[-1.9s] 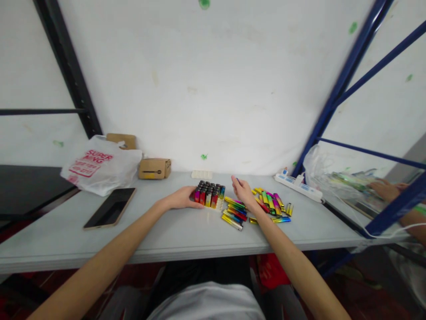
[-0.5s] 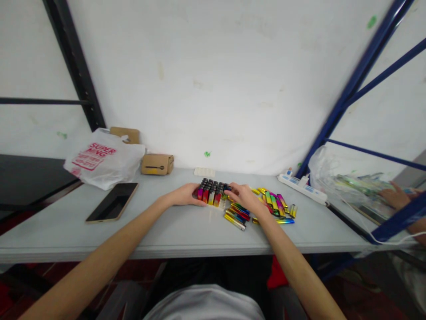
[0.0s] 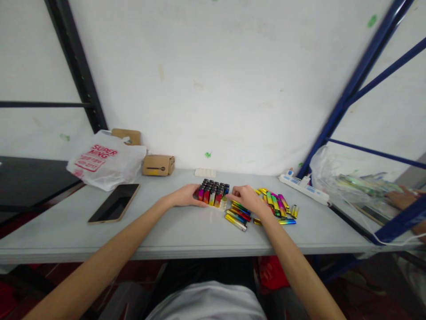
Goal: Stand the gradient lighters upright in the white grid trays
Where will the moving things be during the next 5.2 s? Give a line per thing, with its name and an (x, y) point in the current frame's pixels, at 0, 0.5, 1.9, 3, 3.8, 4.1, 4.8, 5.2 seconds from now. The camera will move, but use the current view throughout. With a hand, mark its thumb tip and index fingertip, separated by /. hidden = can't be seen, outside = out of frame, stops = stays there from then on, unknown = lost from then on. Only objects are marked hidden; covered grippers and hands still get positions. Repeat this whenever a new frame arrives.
magenta-yellow gradient lighter: hidden hidden (240, 186) (226, 192) stops
green-yellow gradient lighter: hidden hidden hidden hidden (236, 202) (236, 199) (244, 186) (243, 186)

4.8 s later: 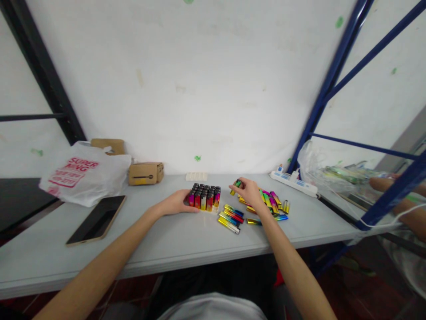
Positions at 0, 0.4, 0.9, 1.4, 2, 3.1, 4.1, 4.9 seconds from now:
green-yellow gradient lighter: (236, 187) (235, 187) (241, 186) (229, 194) (217, 199) stops
blue-yellow gradient lighter: (234, 211) (234, 211) (234, 211) (234, 211) hidden (231, 198) (236, 178) (234, 186)
right hand: (231, 185)/(236, 188) (229, 184)/(232, 192) (236, 182)/(240, 190) (224, 189)/(228, 196) (213, 202)/(224, 206) (228, 199)/(227, 199) (231, 176)/(231, 185) (227, 181)/(228, 188)

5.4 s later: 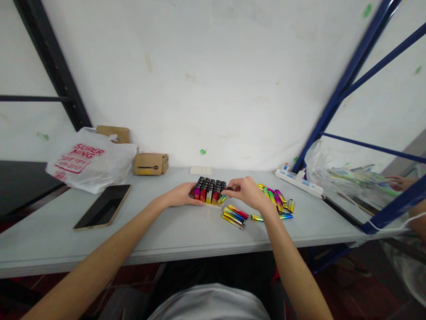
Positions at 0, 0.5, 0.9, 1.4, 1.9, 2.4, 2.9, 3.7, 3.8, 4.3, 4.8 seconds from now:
white grid tray filled with lighters: (208, 192) (208, 192) (209, 191) (208, 193) (208, 192) (209, 192) (208, 192) (208, 193) (208, 193) (208, 193) (224, 175)
magenta-yellow gradient lighter: hidden hidden hidden hidden hidden (258, 188) (253, 179) (252, 178) (248, 175) (246, 176) (251, 173)
left hand: (205, 205)/(203, 192) (205, 205)/(204, 193) (205, 205)/(203, 192) (204, 204)/(202, 193) (205, 204)/(202, 193) (205, 204)/(203, 193) (205, 204)/(202, 193) (204, 204)/(203, 192) (204, 204)/(203, 193) (204, 203)/(201, 192) (223, 184)/(216, 178)
right hand: (223, 193)/(228, 195) (220, 199)/(226, 198) (219, 200)/(230, 202) (256, 188)/(256, 182) (260, 186)/(258, 183) (255, 190)/(253, 189) (255, 178)/(252, 179) (249, 171)/(248, 178) (243, 172)/(242, 179) (238, 172)/(243, 183) (244, 169)/(247, 179)

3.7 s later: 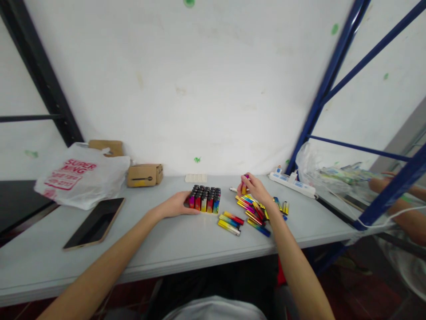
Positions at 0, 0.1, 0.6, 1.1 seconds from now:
white grid tray filled with lighters: (204, 201) (204, 201) (203, 201) (219, 181)
left hand: (200, 213)/(199, 201) (200, 213)/(198, 201) (200, 211)/(197, 201) (218, 191)/(212, 185)
right hand: (242, 177)/(242, 184) (237, 179)/(236, 185) (231, 178)/(238, 189) (237, 175)/(241, 185)

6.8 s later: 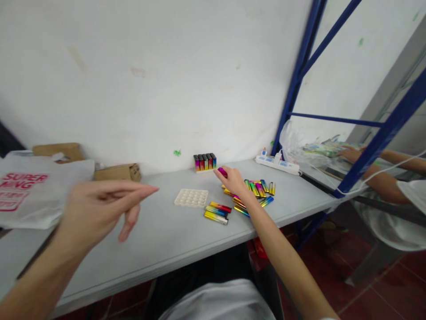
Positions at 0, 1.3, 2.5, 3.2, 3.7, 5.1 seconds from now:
white grid tray: (192, 197) (200, 194) (202, 198) stops
magenta-yellow gradient lighter: (223, 172) (221, 175) (193, 186) stops
left hand: (144, 189)/(150, 192) (193, 206)/(191, 189) (194, 208)/(193, 193) (179, 192)/(178, 192) (178, 182)/(159, 194) (181, 185)/(173, 197)
right hand: (216, 171)/(220, 177) (214, 174)/(221, 183) (192, 185)/(198, 188) (227, 169)/(229, 176) (229, 177)/(230, 177) (213, 169)/(213, 183)

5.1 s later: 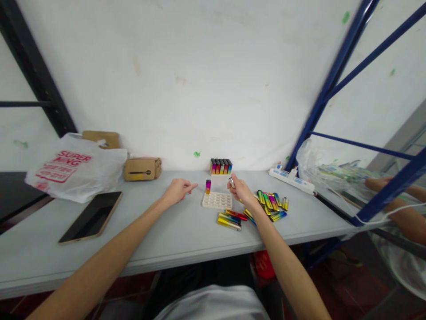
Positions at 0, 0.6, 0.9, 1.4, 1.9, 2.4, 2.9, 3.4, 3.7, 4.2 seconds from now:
silver-yellow gradient lighter: (232, 184) (216, 190) (210, 190) (208, 188) stops
red-yellow gradient lighter: hidden hidden hidden hidden (246, 194) (241, 186) (235, 185) (231, 181) (230, 180) (228, 186)
left hand: (200, 184)/(189, 195) (203, 189)/(195, 197) (205, 205)/(203, 190) (210, 208)/(207, 195) stops
right hand: (231, 175)/(229, 188) (217, 186)/(219, 190) (210, 188)/(212, 189) (207, 195)/(214, 198) (242, 188)/(242, 186) (237, 186)/(239, 188) (228, 186)/(234, 191) (227, 179)/(229, 188) (226, 176)/(223, 187) (230, 176)/(228, 192)

